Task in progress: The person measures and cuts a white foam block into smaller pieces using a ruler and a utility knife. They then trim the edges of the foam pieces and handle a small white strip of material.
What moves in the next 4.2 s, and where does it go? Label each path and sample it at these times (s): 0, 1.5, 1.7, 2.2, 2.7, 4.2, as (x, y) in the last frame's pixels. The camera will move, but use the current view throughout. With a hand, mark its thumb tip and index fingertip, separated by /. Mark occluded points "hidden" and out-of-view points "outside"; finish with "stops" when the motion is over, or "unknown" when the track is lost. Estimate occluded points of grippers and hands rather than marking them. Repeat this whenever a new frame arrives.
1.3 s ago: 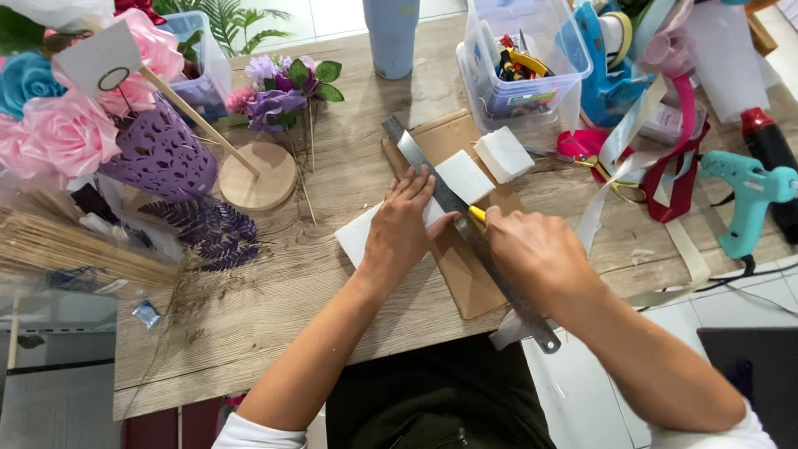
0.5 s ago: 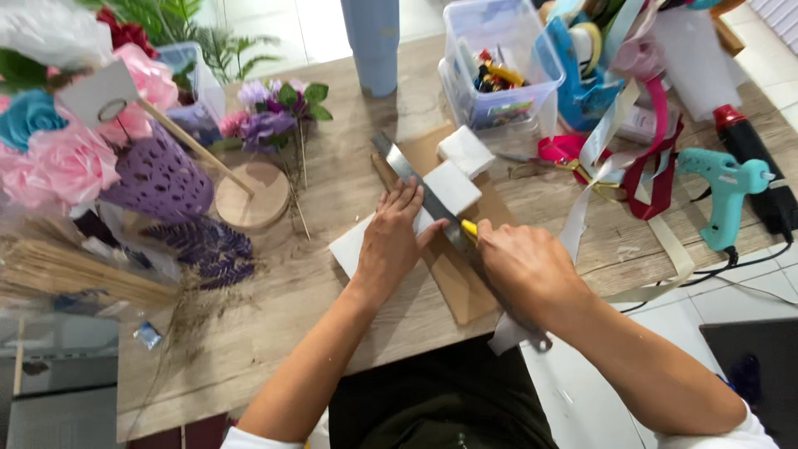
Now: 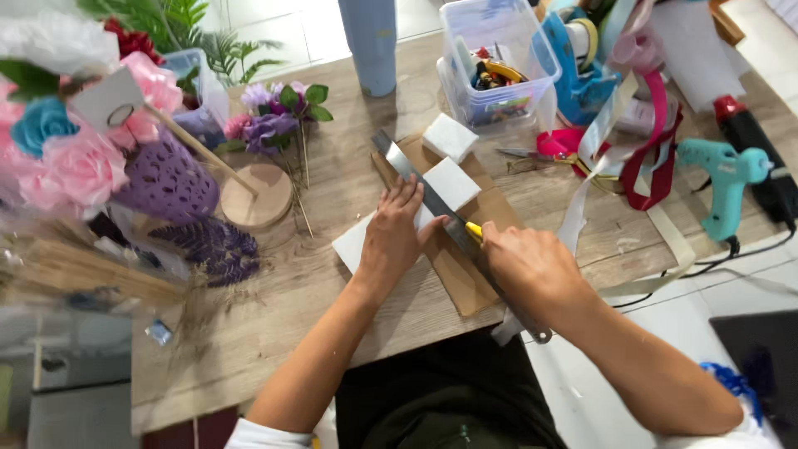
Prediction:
steel ruler: (460, 234) (399, 228) (394, 212) (575, 94) (585, 171) hidden
yellow and blue utility knife: (478, 232) (554, 203) stops
long white foam slab: (368, 238) (344, 206) (345, 209) (369, 202) (394, 205) (531, 58)
small white foam block: (451, 185) (422, 185) (429, 186) stops
left hand: (450, 218)/(423, 184) (375, 216)/(362, 168) (375, 211)/(353, 166) (394, 214)/(371, 165) (412, 228)/(399, 170) (446, 255)/(449, 245)
right hand: (503, 247)/(499, 250) (433, 183)/(451, 146) (396, 265)/(407, 199) (595, 179)/(604, 140) (577, 182)/(594, 159) (542, 100)/(552, 64)

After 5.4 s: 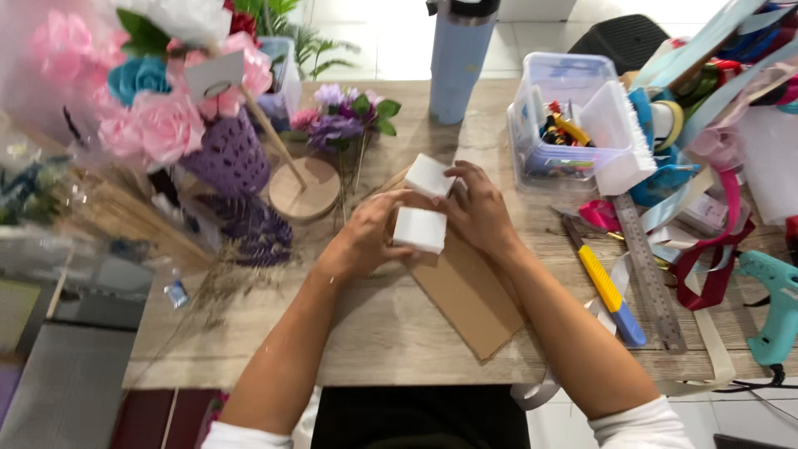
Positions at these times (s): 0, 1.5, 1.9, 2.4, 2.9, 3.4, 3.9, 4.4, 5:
small white foam block: (430, 177) (427, 196) (425, 194) (425, 199) (452, 216) (444, 217) (445, 215) (428, 205) (435, 208)
small white foam block: (420, 231) (420, 212) (416, 207) (417, 211) (449, 230) (443, 225) (445, 222) (432, 214) (439, 221)
left hand: (414, 257)/(410, 193) (425, 224)/(392, 155) (405, 201)/(400, 171) (409, 214)/(399, 182) (448, 247)/(441, 195) (439, 243)/(433, 192) (438, 243)/(431, 197) (432, 215)/(422, 195) (444, 230)/(423, 189)
right hand: (436, 199)/(447, 175) (431, 232)/(449, 195) (431, 241)/(445, 199) (471, 205)/(455, 188) (459, 239)/(464, 195) (453, 241)/(439, 184) (459, 233)/(449, 176) (460, 213)/(461, 181) (454, 224)/(467, 167)

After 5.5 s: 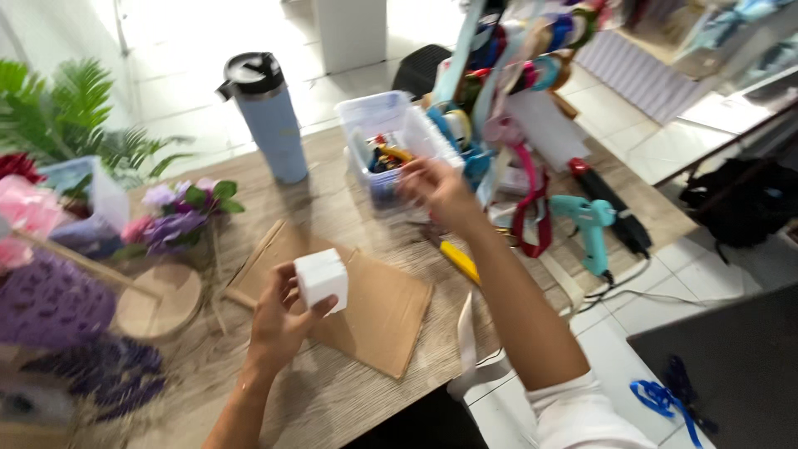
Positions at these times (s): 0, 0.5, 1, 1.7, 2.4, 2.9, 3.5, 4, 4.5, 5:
small white foam block: (319, 271) (334, 273) (334, 276) (310, 277) (290, 266) (290, 266) (296, 264) (288, 261) (331, 273) (337, 276)
small white foam block: (324, 287) (338, 290) (339, 292) (317, 289) (297, 277) (297, 277) (302, 277) (299, 275) (337, 290) (342, 294)
left hand: (339, 302)/(306, 266) (350, 307)/(318, 271) (349, 310)/(317, 275) (328, 308)/(285, 272) (303, 295)/(276, 264) (303, 291)/(277, 264) (312, 287)/(281, 265) (314, 292)/(280, 253) (347, 309)/(312, 266) (350, 309)/(320, 273)
right hand: (407, 180)/(401, 172) (476, 147)/(474, 161) (480, 163)/(484, 163) (410, 226)/(413, 218) (315, 263)/(331, 251) (310, 267)/(328, 255) (309, 262)/(332, 259) (314, 299)/(311, 251) (401, 233)/(401, 209) (472, 153)/(475, 156)

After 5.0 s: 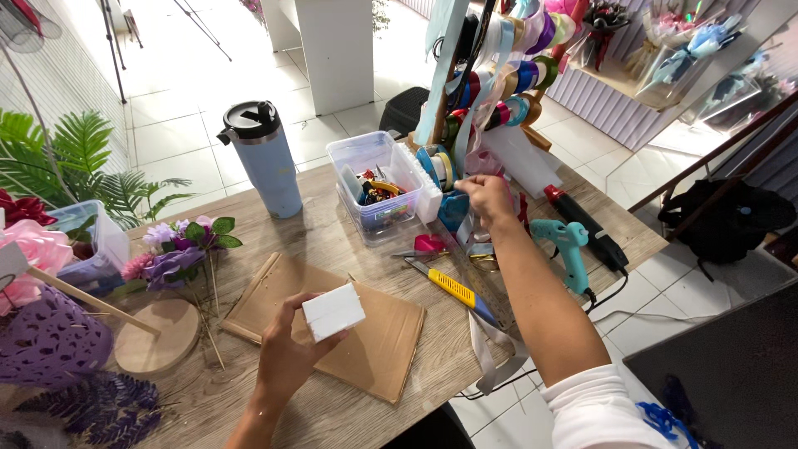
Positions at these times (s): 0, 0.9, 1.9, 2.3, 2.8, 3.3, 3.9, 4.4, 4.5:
small white foam block: (330, 302) (289, 289) (282, 288) (291, 287) (274, 286) (320, 291) (329, 311) stops
small white foam block: (335, 319) (298, 301) (287, 302) (297, 299) (283, 298) (324, 301) (333, 324) stops
left hand: (343, 334)/(314, 299) (309, 316)/(273, 285) (292, 312)/(271, 285) (302, 311)/(273, 286) (304, 316)/(261, 286) (329, 323)/(297, 283) (333, 346)/(314, 302) (332, 342)/(312, 300) (331, 338)/(307, 298)
right hand: (454, 183)/(457, 186) (326, 271)/(325, 267) (294, 284)/(317, 277) (292, 288)/(328, 277) (286, 310)/(293, 261) (330, 318)/(324, 270) (458, 186)/(465, 194) (467, 216)/(468, 226) (488, 204)/(493, 206)

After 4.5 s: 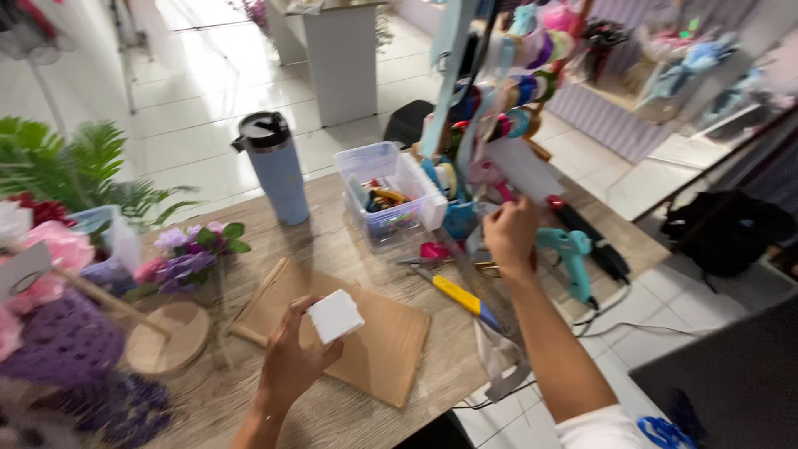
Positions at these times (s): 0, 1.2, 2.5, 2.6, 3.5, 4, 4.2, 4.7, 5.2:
small white foam block: (333, 311) (290, 290) (288, 301) (288, 300) (280, 293) (317, 294) (326, 301) (346, 311) (344, 309)
small white foam block: (337, 322) (294, 302) (295, 310) (294, 310) (288, 304) (322, 307) (331, 315) (349, 326) (349, 323)
left hand: (337, 341)/(315, 301) (299, 318)/(282, 289) (302, 330)/(280, 288) (303, 327)/(279, 287) (301, 323)/(269, 285) (327, 327)/(301, 284) (334, 337)/(309, 294) (351, 345)/(330, 306) (350, 342)/(329, 303)
right hand: (491, 213)/(497, 215) (295, 296)/(307, 308) (300, 319)/(282, 296) (303, 323)/(284, 294) (301, 313)/(298, 261) (340, 320)/(325, 261) (386, 268)/(382, 236) (460, 200)/(462, 208) (474, 217)/(477, 225)

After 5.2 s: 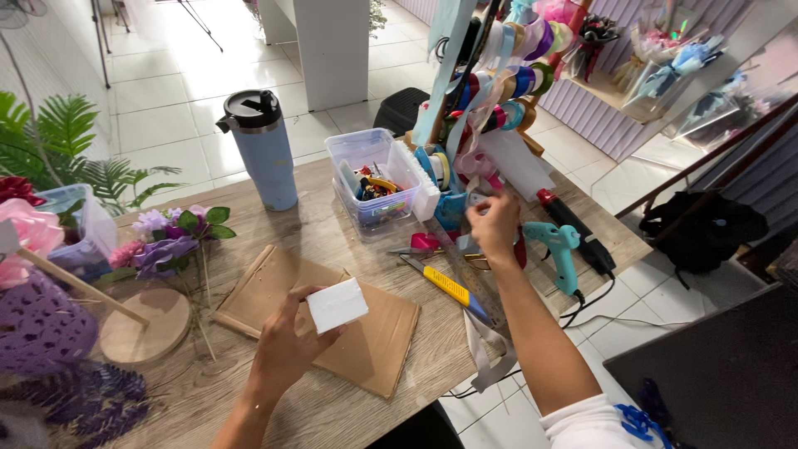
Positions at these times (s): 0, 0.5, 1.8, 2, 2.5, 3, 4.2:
small white foam block: (334, 297) (282, 277) (270, 275) (265, 271) (278, 279) (292, 279) (327, 251)
small white foam block: (339, 312) (291, 288) (278, 283) (272, 280) (285, 290) (297, 288) (330, 260)
brown cardboard sheet: (322, 323) (322, 323) (322, 323) (322, 323) (322, 323) (322, 323) (343, 319)
left hand: (340, 331)/(319, 291) (301, 309)/(264, 277) (287, 300)/(248, 276) (289, 296)/(243, 273) (280, 291)/(264, 267) (284, 295)/(275, 271) (271, 317)/(226, 284)
right hand: (466, 205)/(469, 213) (314, 257)/(317, 258) (275, 281)/(297, 299) (283, 272)/(296, 292) (298, 268)/(316, 265) (305, 258)/(325, 265) (331, 254)/(350, 234)

